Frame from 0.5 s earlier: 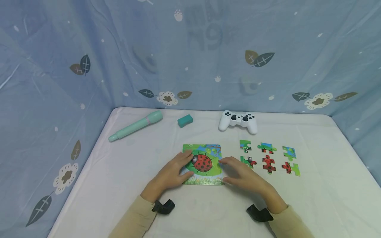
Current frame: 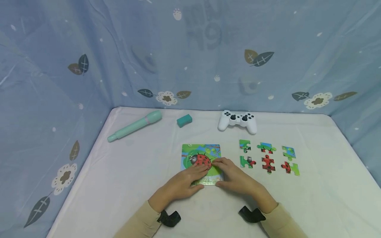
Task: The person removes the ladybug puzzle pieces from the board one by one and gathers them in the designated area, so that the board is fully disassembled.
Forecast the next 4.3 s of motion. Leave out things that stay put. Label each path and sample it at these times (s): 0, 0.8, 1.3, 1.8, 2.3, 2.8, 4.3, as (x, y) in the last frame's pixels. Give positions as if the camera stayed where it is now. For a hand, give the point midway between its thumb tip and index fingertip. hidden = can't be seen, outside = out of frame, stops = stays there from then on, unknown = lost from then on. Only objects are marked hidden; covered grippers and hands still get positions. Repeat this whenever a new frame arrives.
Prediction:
green corner puzzle piece with pale grass edge: (216, 177) (215, 177) (215, 176) (216, 172) (246, 168) (287, 178) (294, 183)
right hand: (215, 174) (215, 175) (215, 174) (217, 171) (249, 168) (291, 177) (294, 179)

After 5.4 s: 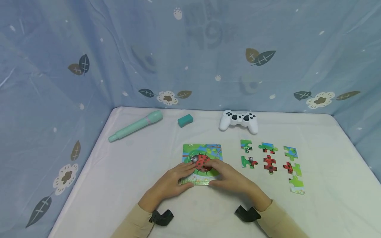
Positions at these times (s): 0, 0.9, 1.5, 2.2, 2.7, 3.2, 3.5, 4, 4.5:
puzzle piece with ladybug legs and grass: (203, 178) (202, 178) (214, 171) (263, 180) (272, 182) stops
right hand: (207, 175) (205, 178) (219, 173) (267, 182) (276, 184) (277, 183) (276, 180) (259, 173) (222, 171)

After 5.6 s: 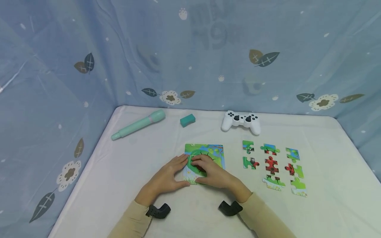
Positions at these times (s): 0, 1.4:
pale corner puzzle piece with grass: (191, 177) (218, 166)
right hand: (194, 173) (220, 165)

